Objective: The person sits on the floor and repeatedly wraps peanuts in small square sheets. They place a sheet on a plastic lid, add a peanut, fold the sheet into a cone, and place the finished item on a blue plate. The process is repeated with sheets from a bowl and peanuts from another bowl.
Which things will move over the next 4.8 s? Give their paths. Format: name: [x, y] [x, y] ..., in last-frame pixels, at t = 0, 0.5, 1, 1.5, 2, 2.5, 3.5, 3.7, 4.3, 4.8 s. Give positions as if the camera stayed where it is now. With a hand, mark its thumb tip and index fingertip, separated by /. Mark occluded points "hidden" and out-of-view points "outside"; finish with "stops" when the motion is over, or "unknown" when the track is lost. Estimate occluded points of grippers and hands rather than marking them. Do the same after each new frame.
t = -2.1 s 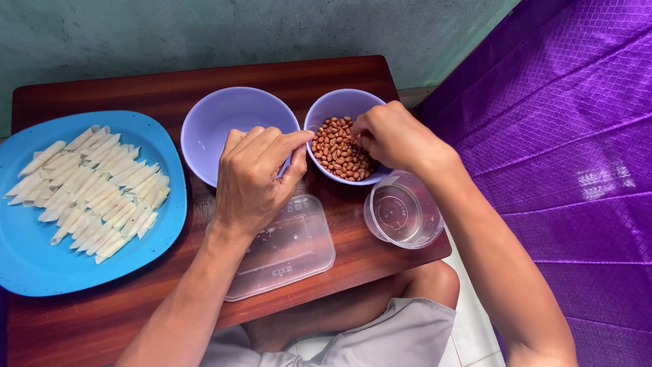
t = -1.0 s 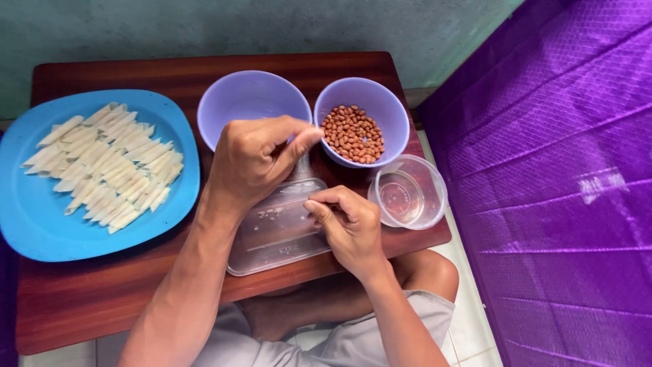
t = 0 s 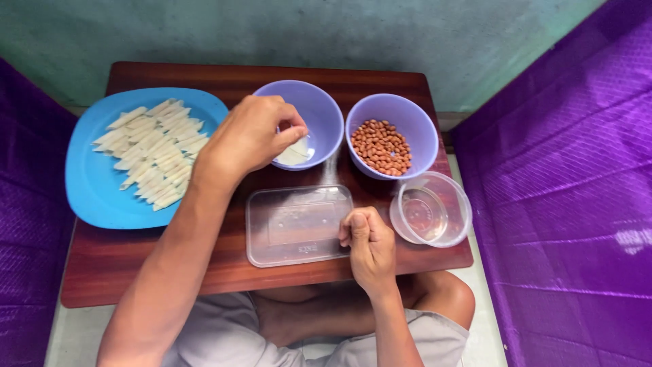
small white wrapper sheet: hidden hidden hidden hidden hidden [297, 127] [320, 169] [322, 177] [325, 194] [300, 217]
left hand: [300, 131]/[299, 132] [279, 146]/[287, 147] [305, 139]/[307, 143] [329, 144]/[322, 146] [277, 82]/[282, 82] [285, 91]/[292, 92] [317, 151]/[319, 162] [319, 166]/[319, 169] [324, 153]/[317, 162] [332, 154]/[317, 166]
right hand: [359, 212]/[343, 230] [349, 215]/[340, 223] [330, 180]/[329, 172] [378, 157]/[376, 153] [302, 151]/[300, 137] [302, 123]/[295, 111] [333, 172]/[338, 154] [335, 176]/[340, 157] [334, 205]/[339, 184] [333, 231]/[321, 224]

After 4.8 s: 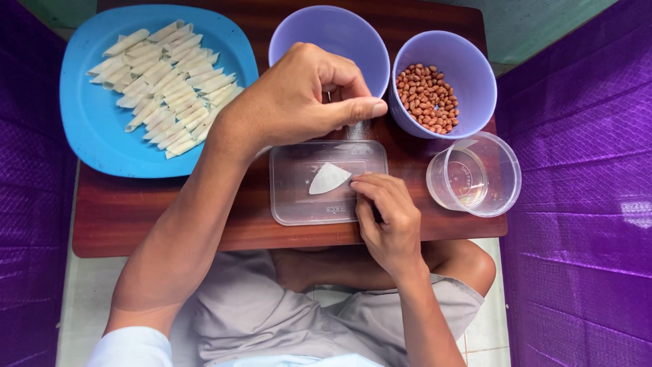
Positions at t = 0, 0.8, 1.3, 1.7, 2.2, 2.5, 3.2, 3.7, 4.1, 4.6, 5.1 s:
small white wrapper sheet: [329, 178] [333, 191] [334, 194] [339, 197] [345, 192] [346, 182] stops
left hand: [386, 109]/[363, 124] [324, 190]/[324, 177] [340, 197]/[328, 179] [323, 190]/[333, 184] [331, 202]/[327, 193] [333, 207]/[327, 201] [328, 195]/[330, 187] [387, 115]/[400, 103] [394, 113]/[400, 108] stops
right hand: [365, 195]/[353, 187] [370, 196]/[360, 193] [359, 203]/[352, 200] [362, 204]/[356, 203] [364, 192]/[357, 187] [369, 199]/[356, 182] [350, 219]/[337, 205] [436, 86]/[423, 75] [448, 75]/[436, 74] [457, 83]/[445, 84] [435, 108]/[433, 107]

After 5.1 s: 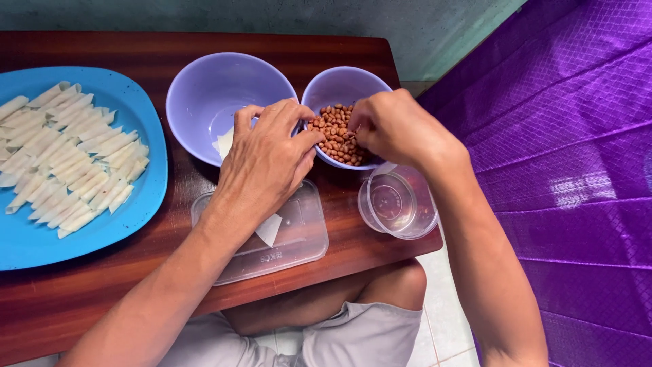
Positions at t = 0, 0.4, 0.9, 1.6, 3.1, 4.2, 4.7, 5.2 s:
reddish-brown peanut: hidden hidden hidden [307, 217] [269, 245] hidden hidden hidden
left hand: [311, 150]/[317, 142] [315, 159]/[322, 146] [261, 236]/[258, 236] [267, 235]/[262, 231] [260, 264]/[256, 256] [266, 253]/[261, 251] [258, 248]/[257, 246] [262, 252]/[259, 247]
right hand: [355, 137]/[355, 136] [387, 114]/[371, 107] [310, 230]/[299, 233] [310, 221]/[309, 216] [273, 246]/[270, 244] [276, 254]/[270, 252] [276, 250]/[272, 248] [272, 245]/[273, 246]

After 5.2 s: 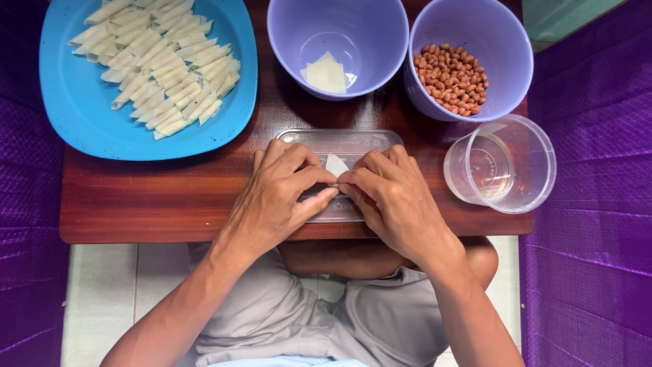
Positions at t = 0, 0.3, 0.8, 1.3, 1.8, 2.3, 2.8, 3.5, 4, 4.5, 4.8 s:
small white wrapper sheet: [336, 169] [336, 168] [337, 168] [336, 168] [337, 167] [337, 167] [339, 169] [403, 223] [399, 204] [425, 136] [430, 141]
left hand: [333, 192]/[330, 187] [333, 189]/[331, 190] [333, 188]/[328, 187] [332, 191]/[329, 187] [334, 187]/[330, 185] [331, 182]/[331, 181] [322, 163]/[327, 155] [401, 225]/[415, 209] [401, 217]/[390, 205] [429, 149]/[413, 134] [434, 155]/[420, 115]
right hand: [344, 187]/[345, 189] [344, 184]/[347, 186] [345, 190]/[341, 187] [344, 180]/[342, 180] [345, 184]/[342, 182] [347, 179]/[345, 180] [349, 168]/[347, 171] [396, 208]/[386, 212] [413, 216]/[399, 195] [534, 152]/[539, 127] [479, 163]/[479, 134]

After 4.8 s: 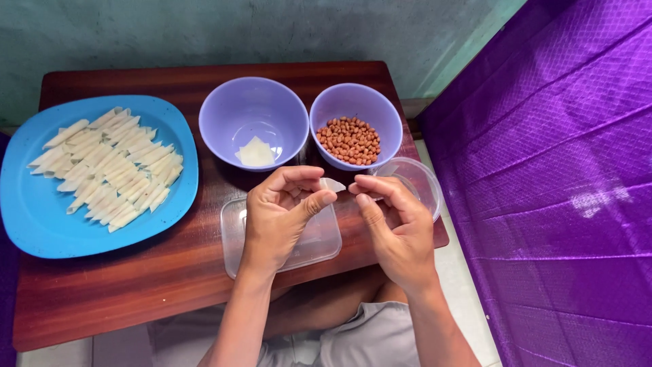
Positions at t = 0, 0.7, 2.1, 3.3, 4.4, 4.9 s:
small white wrapper sheet: [332, 186] [339, 219] [341, 238] [328, 249] [325, 254] [323, 257]
left hand: [336, 194]/[321, 169] [341, 226]/[333, 213] [343, 252]/[327, 247] [331, 258]/[328, 240] [332, 264]/[324, 243] [333, 268]/[325, 245]
right hand: [363, 193]/[357, 174] [359, 221]/[346, 213] [350, 263]/[342, 245] [339, 251]/[332, 241] [334, 255]/[334, 251] [332, 258]/[327, 257]

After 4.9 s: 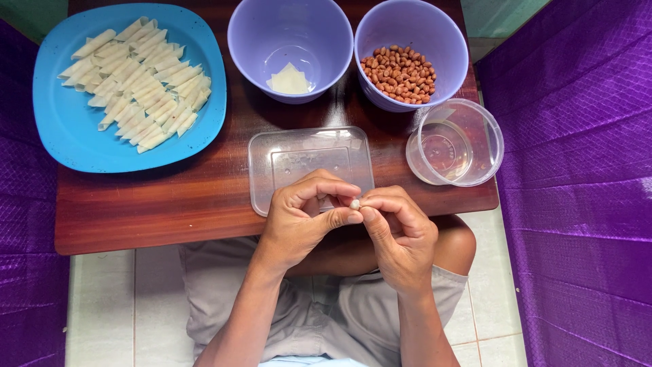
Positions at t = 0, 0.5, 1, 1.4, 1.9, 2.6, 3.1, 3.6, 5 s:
small white wrapper sheet: [354, 204] [350, 224] [321, 206] [310, 213] [244, 184] [143, 140] [141, 141] hidden hidden
stack of white wrapper sheets: [288, 80] [288, 80] [288, 80] [288, 80] [288, 80] [288, 80] [288, 80] [288, 80] [304, 69]
left hand: [364, 217]/[358, 191] [364, 248]/[365, 201] [326, 215]/[324, 192] [306, 218]/[305, 200] [288, 216]/[288, 202] [102, 146]/[105, 141] [134, 145]/[133, 152] [119, 142]/[120, 143] [299, 79]/[300, 72]
right hand: [364, 206]/[359, 205] [353, 228]/[347, 224] [326, 201]/[322, 200] [312, 206]/[317, 192] [291, 218]/[297, 201] [159, 137]/[143, 134] [143, 136]/[122, 122] [145, 125]/[108, 103] [323, 82]/[315, 43]

